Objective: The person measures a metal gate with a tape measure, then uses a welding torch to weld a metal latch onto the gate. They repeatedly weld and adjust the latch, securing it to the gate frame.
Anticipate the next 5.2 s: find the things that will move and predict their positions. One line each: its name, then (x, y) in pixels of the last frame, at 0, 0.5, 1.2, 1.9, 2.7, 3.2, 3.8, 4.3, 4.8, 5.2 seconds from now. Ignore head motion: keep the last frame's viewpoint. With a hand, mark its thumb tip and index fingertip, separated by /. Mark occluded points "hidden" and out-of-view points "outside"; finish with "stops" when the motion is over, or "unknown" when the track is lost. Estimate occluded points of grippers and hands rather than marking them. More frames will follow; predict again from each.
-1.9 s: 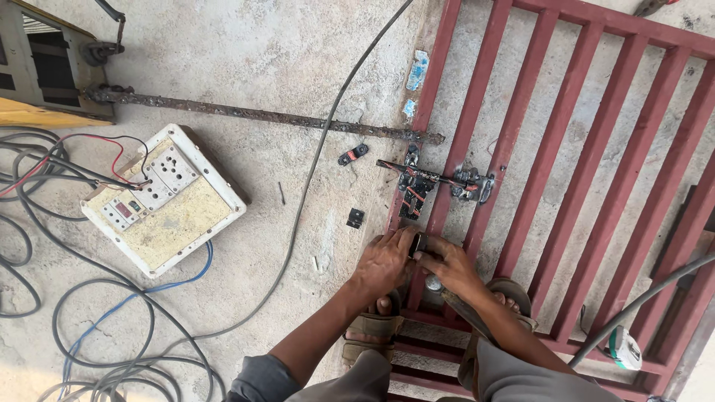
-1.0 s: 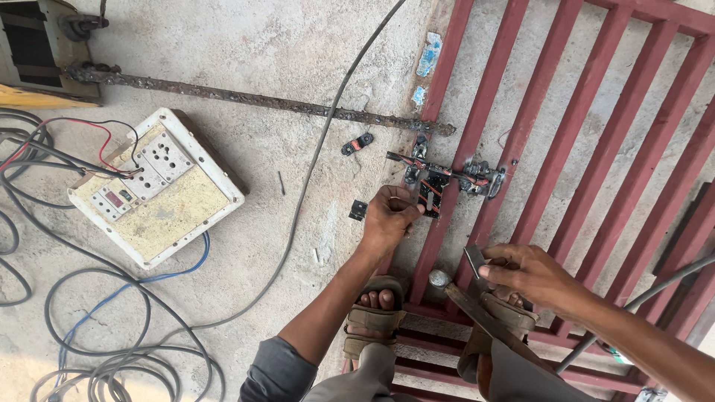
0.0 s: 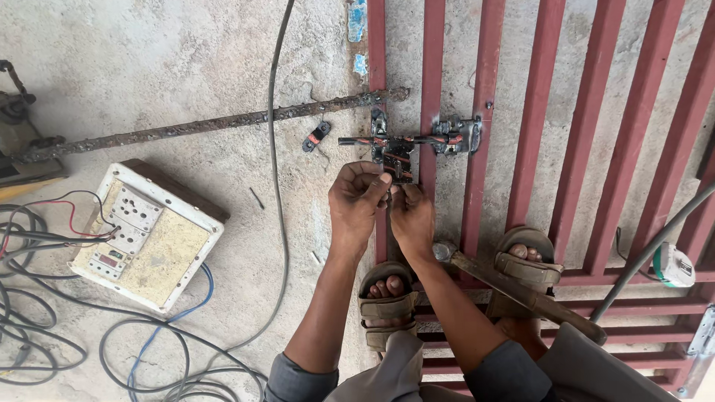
small rectangular steel piece: hidden hidden hidden hidden hidden hidden (400, 198) (398, 178) (398, 182) hidden
black slotted latch hasp on a bolt: (397, 160) (398, 169) (398, 169) (402, 172) (399, 172) (399, 167) (403, 163) (405, 154) (405, 160) (400, 174)
left hand: (386, 177)/(378, 172) (382, 195)/(377, 188) (383, 191)/(378, 184) (389, 191)/(383, 188) (380, 192)/(373, 190) (383, 188)/(377, 188) (390, 174)/(391, 181) (389, 155)/(391, 169) (390, 167)/(391, 173) (385, 189)/(380, 187)
right hand: (398, 189)/(395, 188) (402, 201)/(394, 180) (397, 194)/(399, 176) (402, 189)/(398, 172) (397, 195)/(398, 174) (390, 213)/(396, 177) (397, 193)/(396, 184) (397, 179)/(399, 168) (396, 182)/(394, 178) (396, 190)/(393, 182)

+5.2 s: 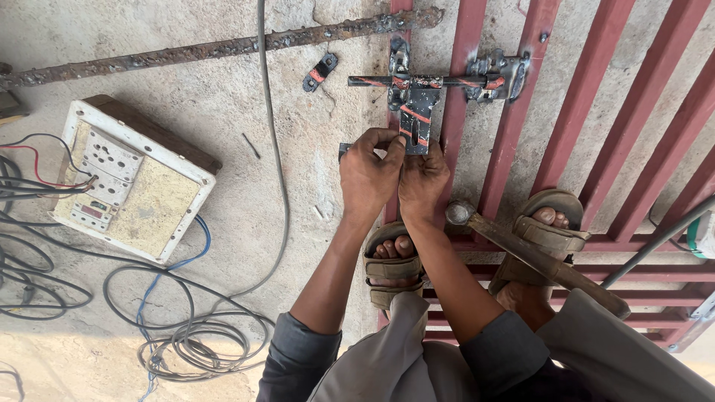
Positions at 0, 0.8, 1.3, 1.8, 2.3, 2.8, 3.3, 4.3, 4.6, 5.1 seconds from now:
small rectangular steel piece: hidden hidden hidden hidden hidden (411, 124) (415, 122) (424, 117) stops
black slotted latch hasp on a bolt: (417, 121) (416, 111) (416, 111) (416, 119) (417, 112) (428, 73) (426, 36) stops
left hand: (399, 140)/(393, 137) (412, 133)/(393, 126) (409, 131)/(392, 125) (405, 132)/(393, 130) (401, 128)/(390, 125) (391, 102)/(396, 96) (402, 167)/(401, 166) (421, 146)/(436, 129) (424, 137)/(434, 131) (422, 132)/(439, 125)
right hand: (410, 140)/(408, 131) (407, 147)/(411, 130) (406, 147)/(409, 129) (408, 158)/(406, 137) (407, 158)/(406, 139) (410, 151)/(414, 128) (417, 139)/(420, 128) (438, 145)/(422, 124) (443, 149)/(431, 123) (447, 148)/(434, 123)

